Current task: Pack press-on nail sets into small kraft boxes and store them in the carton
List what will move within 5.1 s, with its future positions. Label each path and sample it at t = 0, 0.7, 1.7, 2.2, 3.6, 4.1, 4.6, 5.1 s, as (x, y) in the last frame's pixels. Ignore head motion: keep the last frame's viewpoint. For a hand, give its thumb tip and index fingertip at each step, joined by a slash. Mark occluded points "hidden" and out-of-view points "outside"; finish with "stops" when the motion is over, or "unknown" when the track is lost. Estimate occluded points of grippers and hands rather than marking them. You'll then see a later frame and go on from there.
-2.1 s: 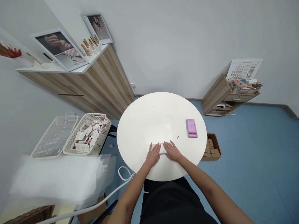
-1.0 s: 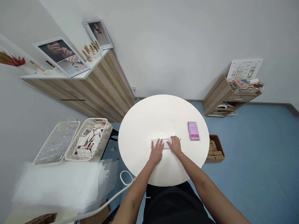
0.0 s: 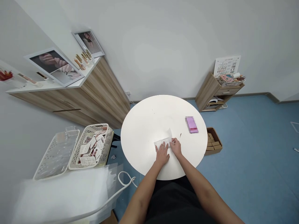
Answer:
nail set wrapped in white foam: (163, 144) (161, 145) (168, 141) (167, 141) (166, 135) stops
left hand: (168, 154)/(168, 144) (157, 147)/(157, 147) (169, 150)/(172, 145) (165, 148)/(170, 142) (163, 144)/(164, 136) (96, 223)/(97, 213) outside outside
right hand: (172, 143)/(171, 141) (170, 153)/(164, 148) (177, 152)/(170, 149) (172, 142)/(166, 137) (170, 140)/(166, 135) (117, 188)/(111, 187) outside outside

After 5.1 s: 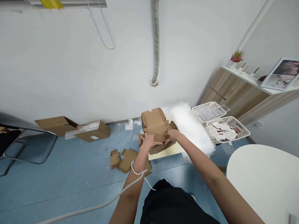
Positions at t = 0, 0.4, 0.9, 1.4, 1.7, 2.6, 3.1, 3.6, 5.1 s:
small folding kraft box: (156, 126) (156, 126) (158, 122) (214, 134) (257, 171) (244, 185) (244, 185) (241, 182) (243, 184)
left hand: (162, 142)/(155, 139) (155, 142)/(154, 142) (157, 135)/(160, 133) (215, 145)/(226, 143) (256, 180)/(270, 184) (248, 196)/(252, 197) (248, 198)/(252, 203) (239, 190)/(244, 197) (256, 204)/(267, 189)
right hand: (165, 144)/(166, 137) (166, 138)/(164, 135) (171, 130)/(167, 131) (239, 148)/(233, 143) (291, 201)/(278, 188) (262, 213)/(256, 212) (268, 209)/(263, 210) (282, 205)/(284, 204) (286, 213)/(280, 212)

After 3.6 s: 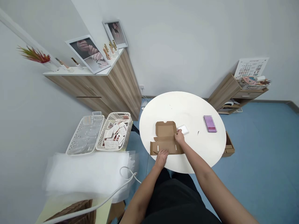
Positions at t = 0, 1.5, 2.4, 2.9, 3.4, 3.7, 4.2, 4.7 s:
left hand: (165, 155)/(170, 153) (175, 148)/(168, 135) (176, 147)/(168, 135) (174, 149)/(168, 136) stops
right hand: (177, 134)/(177, 131) (180, 136)/(179, 138) (183, 142)/(182, 142) (183, 141)/(183, 142) (181, 136)/(180, 137) (183, 133)/(182, 134) (185, 134)/(185, 141) (178, 140)/(181, 141)

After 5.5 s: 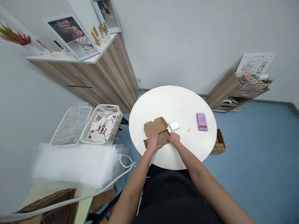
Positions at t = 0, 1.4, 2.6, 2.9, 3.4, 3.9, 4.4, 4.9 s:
left hand: (162, 146)/(158, 132) (153, 141)/(153, 144) (146, 140)/(146, 139) (149, 139)/(151, 140) (154, 138)/(153, 138) (152, 138)/(153, 136) (160, 142)/(156, 129) (159, 142)/(154, 129)
right hand: (171, 137)/(170, 137) (164, 144)/(162, 130) (163, 144)/(162, 129) (163, 144)/(162, 130) (163, 144)/(162, 130) (163, 145)/(162, 130) (164, 137)/(163, 127) (174, 126)/(176, 125)

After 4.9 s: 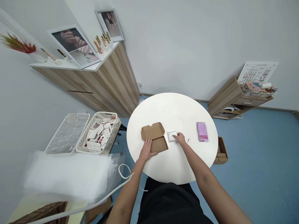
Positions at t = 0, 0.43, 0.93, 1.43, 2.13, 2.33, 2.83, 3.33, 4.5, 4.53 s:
nail set wrapped in white foam: (172, 136) (164, 137) (161, 146) (162, 147) (162, 147) (162, 147) hidden hidden hidden hidden
small folding kraft box: (156, 138) (159, 139) (160, 137) (161, 139) (162, 142) (162, 144) (163, 148) (163, 146) (161, 140) (161, 140)
left hand: (157, 153)/(152, 138) (160, 153)/(156, 137) (162, 153)/(159, 138) (149, 132)/(147, 130) (153, 139)/(154, 136) (152, 149)/(154, 142) (154, 159)/(155, 148) (155, 155)/(153, 146) (152, 136)/(150, 140) (152, 136)/(150, 140)
right hand: (173, 136)/(176, 135) (166, 137)/(166, 134) (164, 145)/(161, 143) (170, 127)/(171, 129) (172, 136)/(170, 135) (176, 146)/(170, 141) (175, 157)/(171, 146) (173, 155)/(172, 144) (170, 137)/(168, 135) (170, 137)/(168, 135)

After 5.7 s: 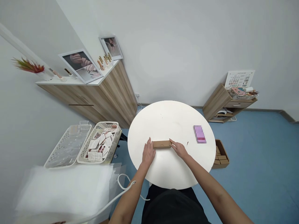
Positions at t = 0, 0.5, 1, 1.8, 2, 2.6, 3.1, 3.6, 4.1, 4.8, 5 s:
small folding kraft box: (162, 144) (174, 150) (250, 183) (256, 159) (246, 153) (222, 149) (219, 150) (231, 146) hidden hidden hidden
left hand: (155, 149)/(155, 140) (168, 150)/(172, 145) (241, 182)/(243, 175) (234, 166)/(229, 158) (234, 164)/(228, 156) (221, 158)/(219, 150) (220, 159)/(217, 152) (235, 154)/(233, 151) (212, 185)/(204, 177) outside outside
right hand: (172, 144)/(169, 139) (179, 157)/(180, 146) (264, 194)/(260, 182) (265, 165)/(260, 159) (254, 157)/(250, 152) (228, 151)/(224, 148) (223, 152)/(219, 148) (234, 152)/(229, 151) (230, 166)/(223, 165) (179, 182)/(176, 180) (158, 178)/(155, 177)

